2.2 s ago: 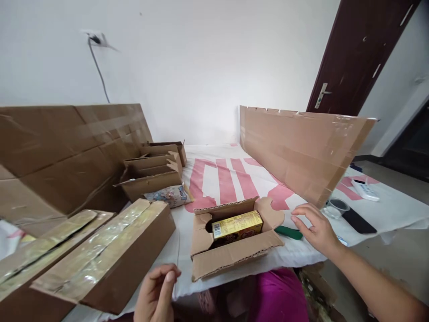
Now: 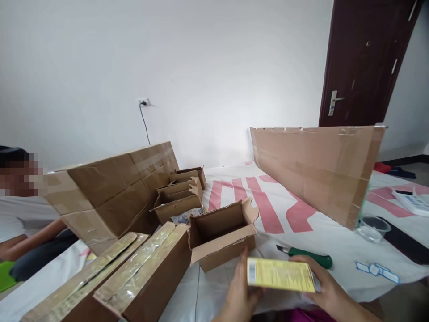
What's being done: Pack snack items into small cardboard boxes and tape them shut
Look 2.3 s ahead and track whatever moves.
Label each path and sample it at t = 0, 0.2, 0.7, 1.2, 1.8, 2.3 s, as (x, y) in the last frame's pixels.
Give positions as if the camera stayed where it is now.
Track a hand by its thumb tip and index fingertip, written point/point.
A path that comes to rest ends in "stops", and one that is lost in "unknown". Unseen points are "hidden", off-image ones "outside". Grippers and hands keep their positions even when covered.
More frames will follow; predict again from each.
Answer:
small open cardboard box: (223, 236) (223, 236) (223, 236) (223, 236) (231, 227) (231, 231)
yellow snack box: (282, 275) (289, 266) (227, 191) (281, 257) (242, 249) (245, 254)
left hand: (258, 289)/(247, 252) (253, 263)/(252, 243) (221, 197)/(213, 184) (214, 320)/(223, 318) (229, 272)/(200, 247) (227, 277)/(201, 247)
right hand: (302, 288)/(294, 261) (307, 271)/(296, 232) (239, 193)/(241, 181) (294, 240)/(283, 236) (249, 252)/(243, 238) (252, 252)/(245, 233)

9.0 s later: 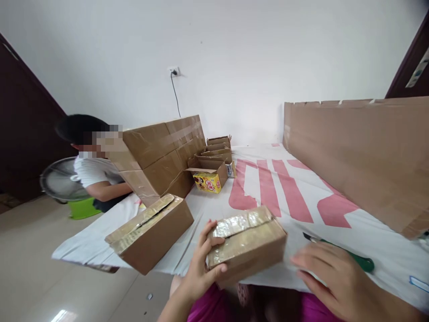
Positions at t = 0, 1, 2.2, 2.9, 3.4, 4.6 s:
green utility knife: (343, 253) hidden (317, 233) (338, 252) stops
left hand: (226, 262)/(224, 243) (222, 255)/(229, 247) (222, 254)/(229, 247) (223, 258)/(224, 246) (225, 249)/(212, 228) (226, 248)/(230, 236)

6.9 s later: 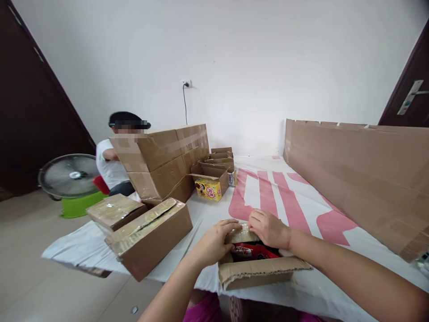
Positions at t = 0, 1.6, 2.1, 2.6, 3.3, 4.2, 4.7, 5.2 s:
small cardboard box with taped flaps: (258, 259) (261, 256) (256, 251) (271, 262) (265, 247) (214, 193) stops
red snack bag: (255, 251) (255, 251) (255, 251) (255, 251) (257, 240) (279, 254) (264, 203) (258, 207)
left hand: (230, 246)/(245, 228) (234, 233)/(239, 221) (228, 217)/(221, 210) (257, 313)/(255, 251) (239, 267)/(241, 264) (248, 241)/(244, 218) (251, 214)/(249, 203) unknown
right hand: (251, 226)/(249, 230) outside (371, 303)/(366, 300) (353, 275)/(345, 265) (271, 231)/(269, 236) (296, 246)/(283, 245) (275, 220)/(275, 208) (268, 217)/(264, 211)

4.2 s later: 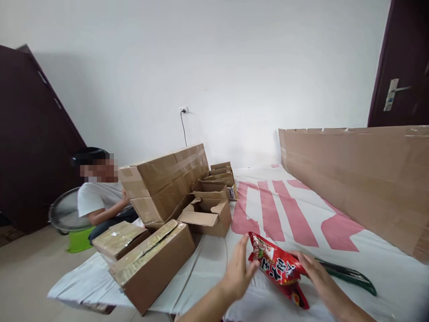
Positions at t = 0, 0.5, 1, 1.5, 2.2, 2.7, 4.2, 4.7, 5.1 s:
red snack bag: (276, 267) (263, 215) (259, 219) (216, 236) (210, 221) (210, 209) stops
small tape-sealed cardboard box: (119, 242) (119, 242) (119, 242) (119, 242) (119, 242) (119, 242) (129, 252) (142, 280) (154, 266)
left hand: (251, 257)/(245, 233) (253, 227)/(251, 217) unknown
right hand: (297, 257)/(286, 258) (277, 231)/(277, 218) (271, 229)/(267, 223) (271, 229)/(267, 226) (269, 233)/(267, 229) (269, 232)/(267, 230) unknown

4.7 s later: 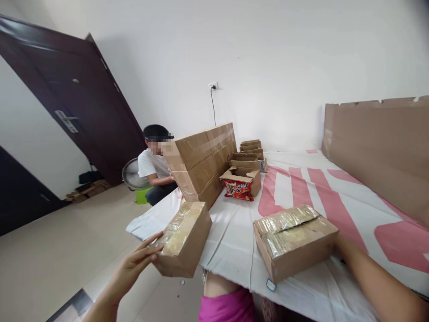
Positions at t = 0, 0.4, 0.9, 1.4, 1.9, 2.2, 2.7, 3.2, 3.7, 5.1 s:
small cardboard box with taped flaps: hidden hidden (299, 253) (300, 254) (295, 256) (297, 257) (299, 255) (301, 257) (302, 255) (289, 259)
small tape-sealed cardboard box: (182, 238) (191, 229) stops
green utility knife: hidden hidden (386, 279) (375, 231) (309, 235) (340, 244) (350, 247) (389, 258) (381, 270) (373, 318)
left hand: (158, 253)/(164, 247) (178, 247)/(172, 239) (260, 257)/(263, 246) (260, 258)/(262, 248) (261, 258)/(264, 248) (262, 257)/(264, 247) (262, 257)/(264, 246) (262, 256)/(264, 247) (255, 254)/(249, 234) (265, 265)/(262, 247)

